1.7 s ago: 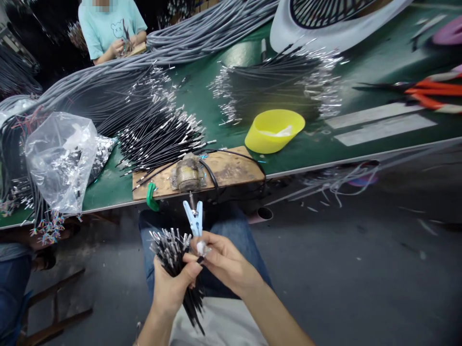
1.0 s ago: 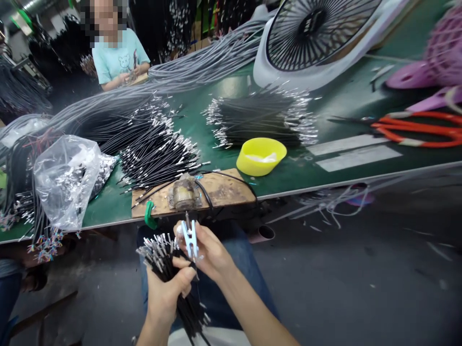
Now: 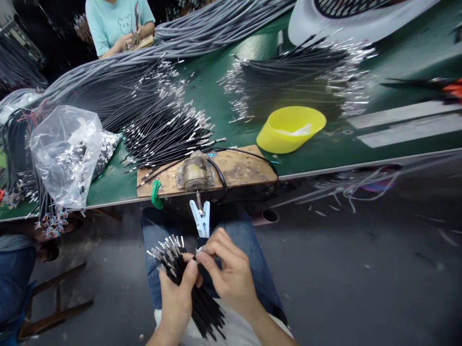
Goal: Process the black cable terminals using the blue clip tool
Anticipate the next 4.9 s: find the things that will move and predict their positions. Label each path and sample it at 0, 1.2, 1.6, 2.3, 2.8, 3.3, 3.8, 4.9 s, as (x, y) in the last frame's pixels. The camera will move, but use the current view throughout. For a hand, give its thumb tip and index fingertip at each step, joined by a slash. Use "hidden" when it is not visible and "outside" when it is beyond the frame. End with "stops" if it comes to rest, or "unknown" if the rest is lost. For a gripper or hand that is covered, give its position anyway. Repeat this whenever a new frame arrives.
bundle of black cables with silver tips: (182, 275) (172, 266) (182, 270) (183, 268) (179, 268) (176, 265) (179, 267) (168, 249)
left hand: (194, 262)/(198, 268) (196, 257)/(196, 258) (193, 254)/(198, 270) (194, 250)/(196, 262) (194, 251)/(197, 264) (196, 254)/(199, 256) (193, 251)/(196, 264) (196, 244)/(195, 244)
right hand: (201, 245)/(202, 264) (205, 239)/(207, 255) (205, 248)/(206, 263) (206, 244)/(207, 238) (205, 248)/(205, 238) (203, 241)/(201, 234) (209, 246)/(204, 237) (202, 199)/(191, 215)

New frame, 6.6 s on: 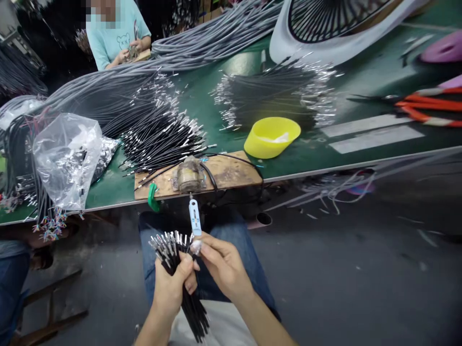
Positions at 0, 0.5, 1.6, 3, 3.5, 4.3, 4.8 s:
bundle of black cables with silver tips: (179, 269) (179, 267) (171, 257) (169, 257) (176, 267) (178, 269) (181, 268)
left hand: (188, 255)/(193, 268) (201, 260)/(195, 268) (188, 248)/(188, 258) (193, 252)/(192, 249) (196, 262)/(201, 264) (189, 255)/(191, 263) (195, 257)/(194, 269)
right hand: (199, 241)/(190, 251) (200, 244)/(203, 259) (192, 239)/(193, 250) (208, 221)/(212, 233) (200, 243)/(201, 249) (199, 245)/(189, 253) (201, 244)/(201, 256)

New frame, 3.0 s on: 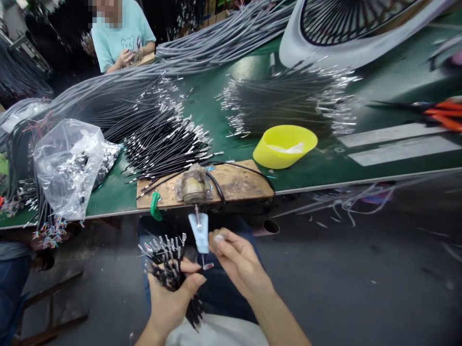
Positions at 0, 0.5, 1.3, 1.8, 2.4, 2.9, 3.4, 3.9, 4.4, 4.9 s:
bundle of black cables with silver tips: (172, 273) (180, 284) (182, 288) (185, 287) (171, 280) (173, 268) (169, 278) (179, 279) (180, 286) (179, 282)
left hand: (199, 269)/(197, 265) (201, 279)/(207, 282) (193, 273)/(196, 280) (200, 276)/(198, 287) (202, 280)/(201, 282) (197, 261)/(197, 264) (186, 266)/(188, 260) (198, 274)/(203, 281) (208, 288)/(204, 293) (197, 274)/(202, 287)
right hand: (216, 237)/(219, 249) (207, 263)/(208, 268) (205, 263)/(194, 270) (207, 262)/(207, 276) (210, 221)/(199, 233) (208, 214)/(189, 224) (195, 270)/(187, 273) (190, 279)/(185, 285) (189, 268)/(190, 281) (201, 260)/(202, 281)

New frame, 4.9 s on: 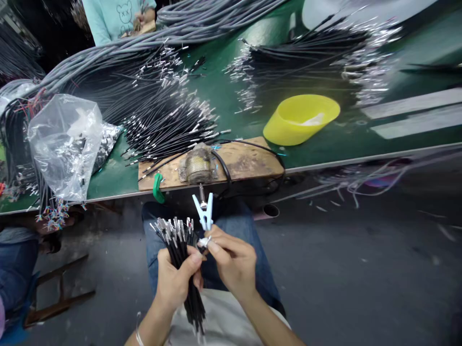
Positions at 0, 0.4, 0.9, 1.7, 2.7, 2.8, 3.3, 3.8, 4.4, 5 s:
bundle of black cables with silver tips: (181, 259) (182, 255) (179, 251) (174, 243) (180, 254) (180, 256) (178, 256) (179, 257) (169, 249) (172, 249)
left hand: (199, 250)/(203, 263) (203, 254)/(202, 264) (207, 253)/(205, 258) (203, 241)/(196, 243) (200, 254)/(198, 253) (201, 253)/(198, 257) (194, 249)/(193, 257) (199, 256)/(194, 262) (200, 250)/(190, 249) (203, 249)/(195, 250)
right hand: (203, 238)/(204, 257) (204, 240)/(208, 252) (211, 242)/(208, 252) (215, 193)/(192, 205) (192, 245)/(187, 259) (199, 243)/(197, 262) (204, 234)/(195, 248) (203, 244)/(201, 255) (201, 193)/(190, 210) (226, 206)/(210, 213)

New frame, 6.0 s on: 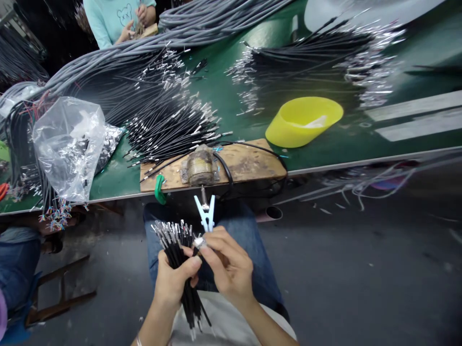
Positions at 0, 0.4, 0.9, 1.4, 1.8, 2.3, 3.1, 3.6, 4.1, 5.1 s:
bundle of black cables with silver tips: (179, 259) (183, 260) (181, 257) (173, 252) (173, 245) (177, 258) (181, 260) (166, 236) (174, 255) (176, 242)
left hand: (201, 255)/(196, 259) (200, 255)/(202, 269) (203, 251)/(205, 267) (206, 251)/(198, 251) (204, 241)/(196, 245) (200, 253)/(203, 245) (226, 232)/(235, 239) (156, 237)/(147, 229) (195, 254)/(188, 261) (208, 238)/(204, 244)
right hand: (201, 243)/(197, 253) (204, 245)/(199, 246) (206, 244)/(207, 256) (212, 193)/(191, 205) (216, 184)/(208, 206) (217, 226)/(222, 242) (203, 239)/(206, 253) unknown

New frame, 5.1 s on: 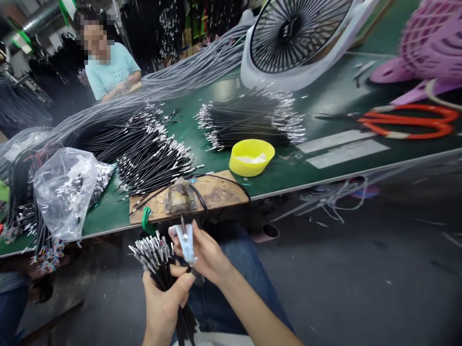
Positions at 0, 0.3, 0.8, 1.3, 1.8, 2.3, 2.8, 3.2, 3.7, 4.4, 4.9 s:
bundle of black cables with silver tips: (165, 276) (164, 286) (170, 299) (173, 298) (170, 298) (162, 299) (165, 298) (167, 298) (169, 295) (158, 288) (160, 275)
left hand: (192, 269)/(192, 276) (189, 280)/(191, 282) (195, 293)/(190, 299) (186, 290)/(192, 300) (195, 294)/(192, 303) (187, 287)/(192, 293) (189, 288)/(194, 298) (191, 286)/(196, 294) (189, 285)/(193, 294) (191, 290)/(187, 292) (189, 274)/(188, 276)
right hand: (194, 219)/(175, 236) (207, 235)/(194, 240) (187, 275)/(187, 289) (190, 267)/(192, 281) (195, 271)/(198, 288) (192, 272)/(193, 261) (195, 278)/(195, 270) (194, 273)/(192, 266) (190, 274)/(190, 281) (188, 233)/(185, 247) (193, 225)/(180, 237)

